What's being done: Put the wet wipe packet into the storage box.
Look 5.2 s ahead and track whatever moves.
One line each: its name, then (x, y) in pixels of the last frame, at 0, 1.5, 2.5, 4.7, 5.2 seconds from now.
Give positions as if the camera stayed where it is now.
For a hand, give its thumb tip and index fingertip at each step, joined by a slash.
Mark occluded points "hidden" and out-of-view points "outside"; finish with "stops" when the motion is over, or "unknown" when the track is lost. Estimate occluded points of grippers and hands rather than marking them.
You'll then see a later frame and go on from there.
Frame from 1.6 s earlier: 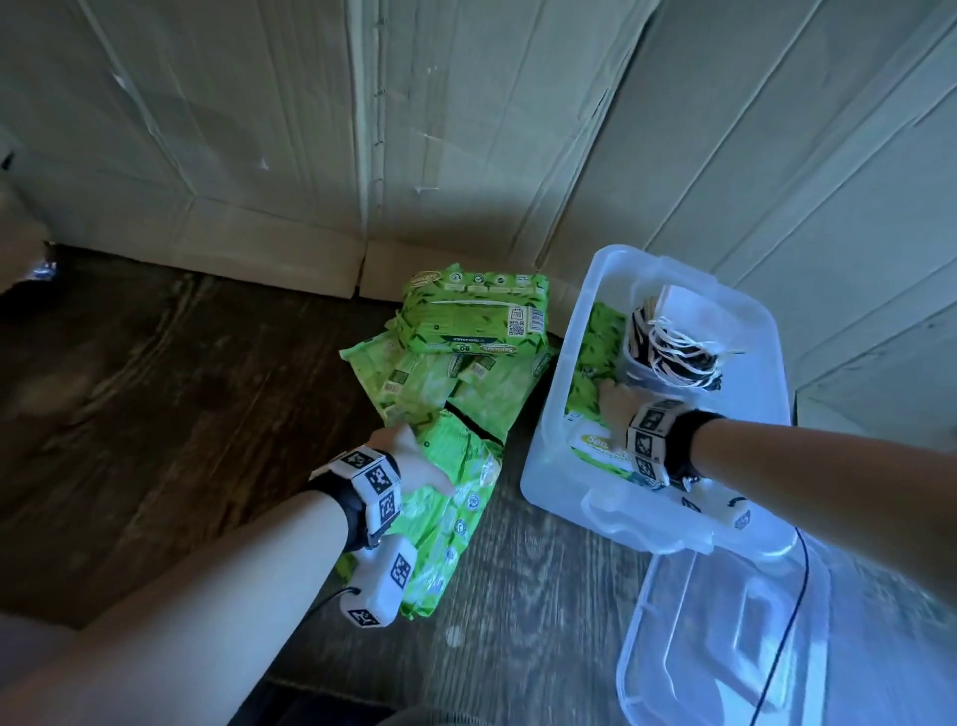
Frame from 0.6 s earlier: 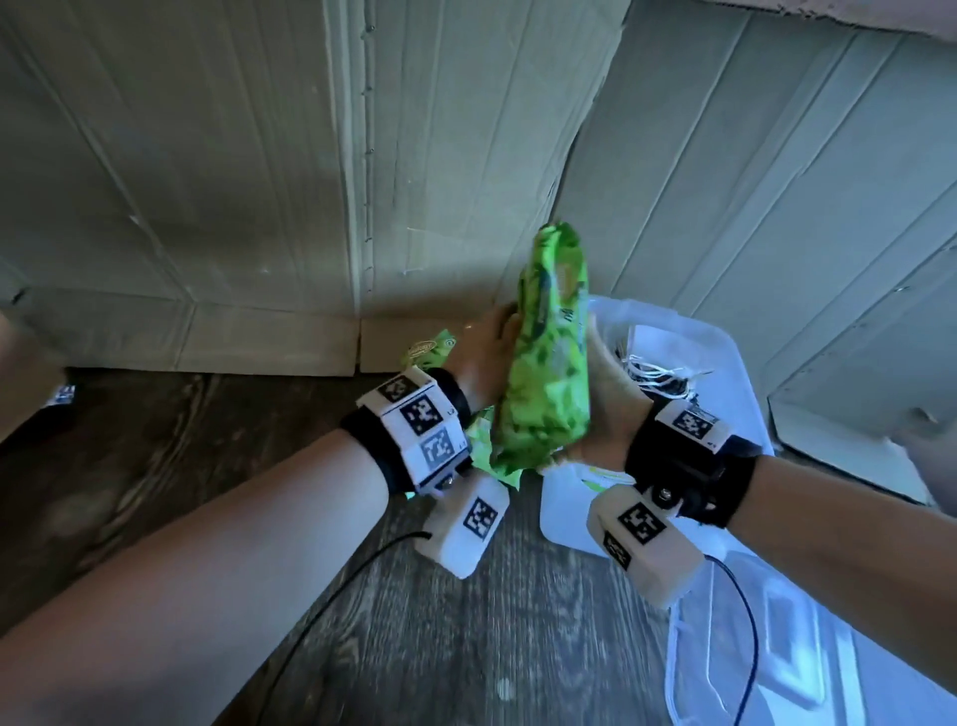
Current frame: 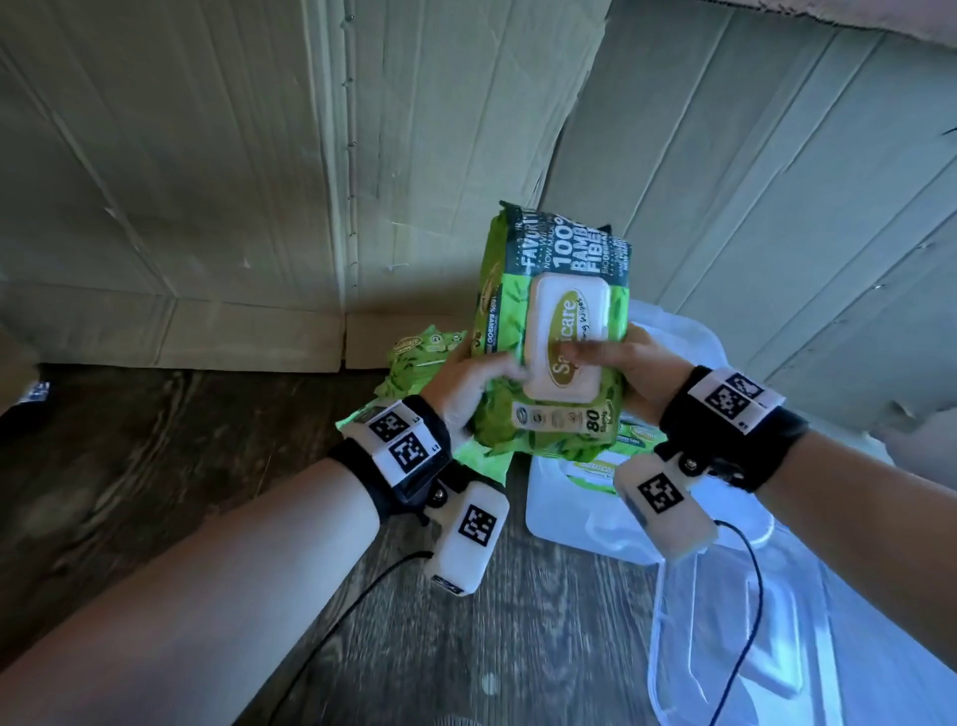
large green wet wipe pack: (553, 337) (616, 459) (604, 453) stops
large green wet wipe pack: (426, 359) (464, 360) (485, 342) hidden hidden
left hand: (537, 385)/(535, 356) (438, 394)/(418, 360) (465, 360)/(454, 337) unknown
right hand: (552, 367)/(543, 337) (619, 483)/(617, 440) (545, 367)/(568, 369) unknown

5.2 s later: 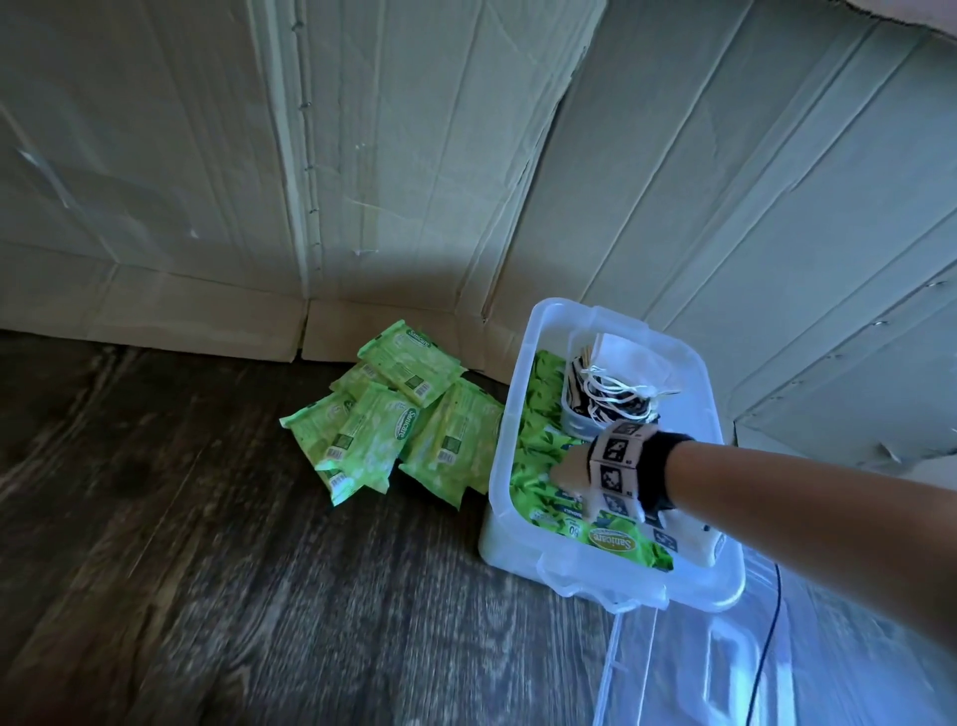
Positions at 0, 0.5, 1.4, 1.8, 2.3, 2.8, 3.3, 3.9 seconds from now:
small green Sanicare wipe packet: (369, 439) (369, 439) (310, 459) (270, 437) (259, 462) (246, 420) (224, 379) (241, 368)
small green Sanicare wipe packet: (314, 427) (314, 427) (314, 427) (334, 435) (276, 418) (278, 394) (271, 392) (250, 366)
small green Sanicare wipe packet: (410, 361) (410, 361) (410, 361) (410, 361) (410, 361) (392, 356) (347, 342) (305, 401)

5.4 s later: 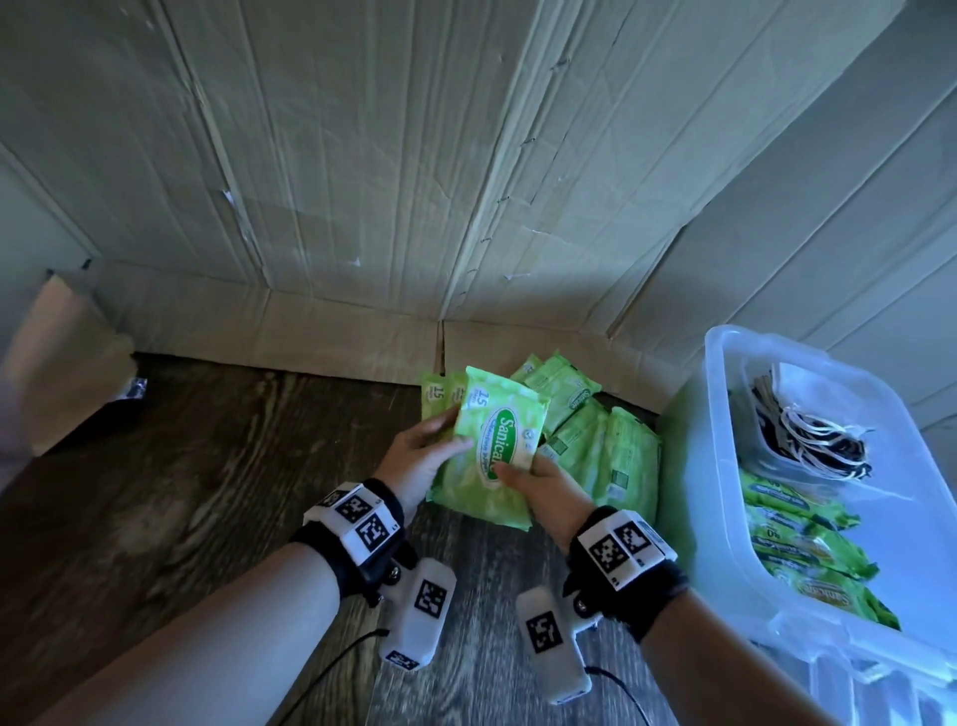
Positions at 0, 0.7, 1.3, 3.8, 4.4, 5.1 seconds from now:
small green Sanicare wipe packet: (493, 446) (620, 603) (673, 701) (862, 559) stops
left hand: (472, 440)/(471, 404) (593, 617)/(558, 532) outside/(679, 655) (540, 541)/(556, 530) (577, 477)/(589, 476) (581, 492)/(586, 495)
right hand: (484, 466)/(484, 466) (621, 640)/(648, 549) outside/(717, 668) (723, 514)/(755, 436) (599, 471)/(637, 465) (581, 493)/(629, 479)

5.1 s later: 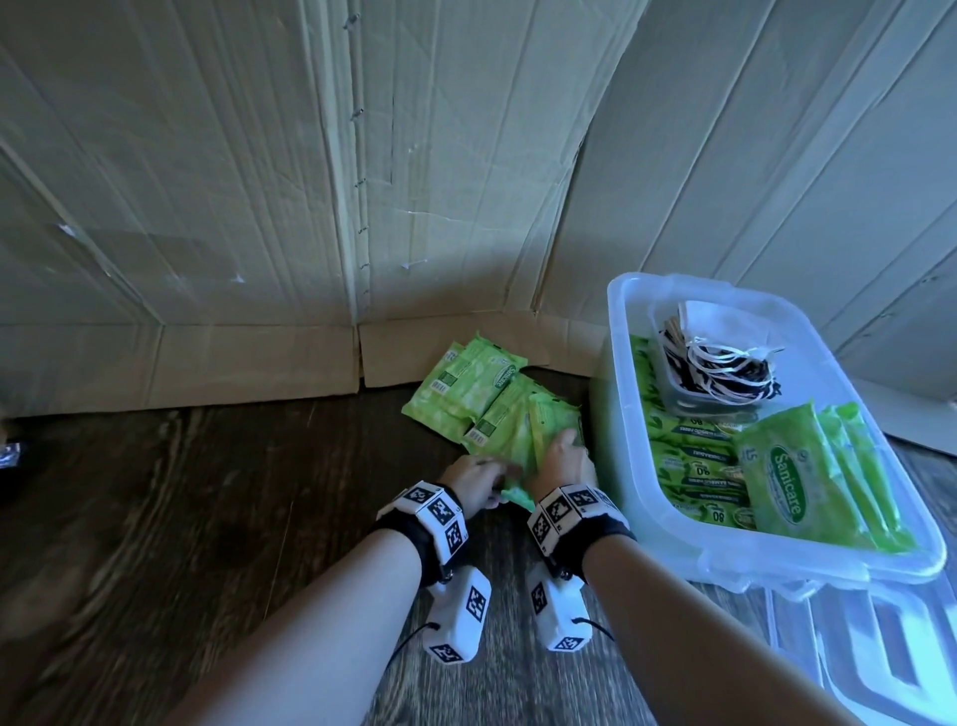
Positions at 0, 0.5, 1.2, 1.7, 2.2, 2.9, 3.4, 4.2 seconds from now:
small green Sanicare wipe packet: (547, 437) (487, 437) (418, 455) (365, 465) hidden hidden hidden hidden
small green Sanicare wipe packet: hidden (538, 477) (490, 428) (401, 436) (402, 487) (390, 478) (401, 479) (487, 603)
small green Sanicare wipe packet: hidden hidden hidden (517, 406) (517, 406) (507, 424) (505, 427) (495, 536)
left hand: (512, 470)/(519, 471) (492, 424)/(494, 450) (413, 450)/(429, 435) (403, 409)/(390, 421) (422, 441)/(412, 442) (387, 458)/(406, 439) (381, 441)/(406, 437) (500, 565)/(459, 469)
right hand: (514, 471)/(561, 446) (525, 454)/(524, 421) (506, 426)/(546, 372) (430, 463)/(446, 436) (423, 441)/(421, 394) (499, 443)/(539, 442) (495, 431)/(511, 441) (497, 542)/(502, 508)

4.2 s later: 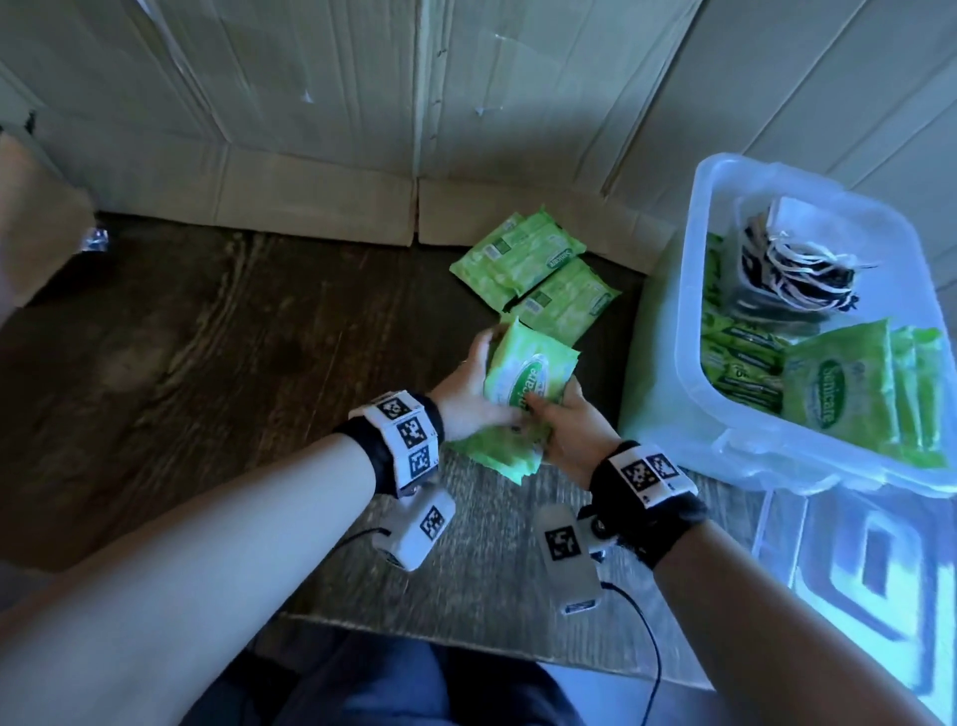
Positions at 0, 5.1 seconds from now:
small green Sanicare wipe packet: (526, 382) (770, 378)
right hand: (524, 397)/(534, 371) (486, 249)/(526, 244)

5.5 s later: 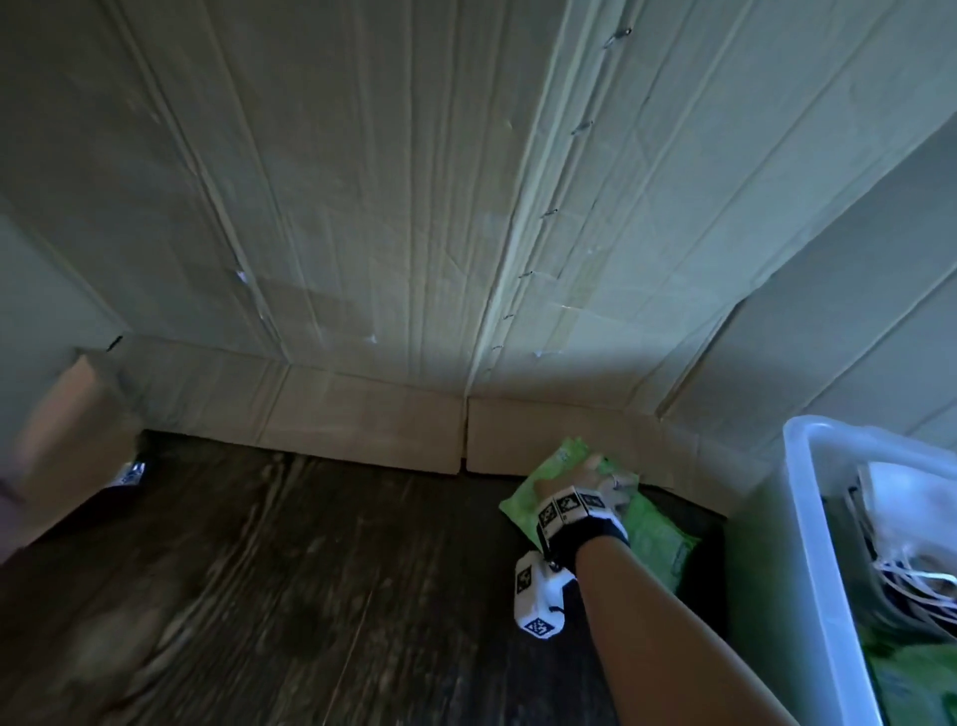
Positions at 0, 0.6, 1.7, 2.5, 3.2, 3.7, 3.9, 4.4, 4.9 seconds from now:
small green Sanicare wipe packet: (584, 509) (532, 573) (393, 545) (478, 643) hidden hidden hidden hidden hidden
small green Sanicare wipe packet: (526, 506) (526, 506) (553, 479) (463, 557) (522, 527) (702, 699) outside outside hidden
small green Sanicare wipe packet: (658, 539) (658, 539) (658, 539) (618, 541) (535, 634) outside outside outside outside

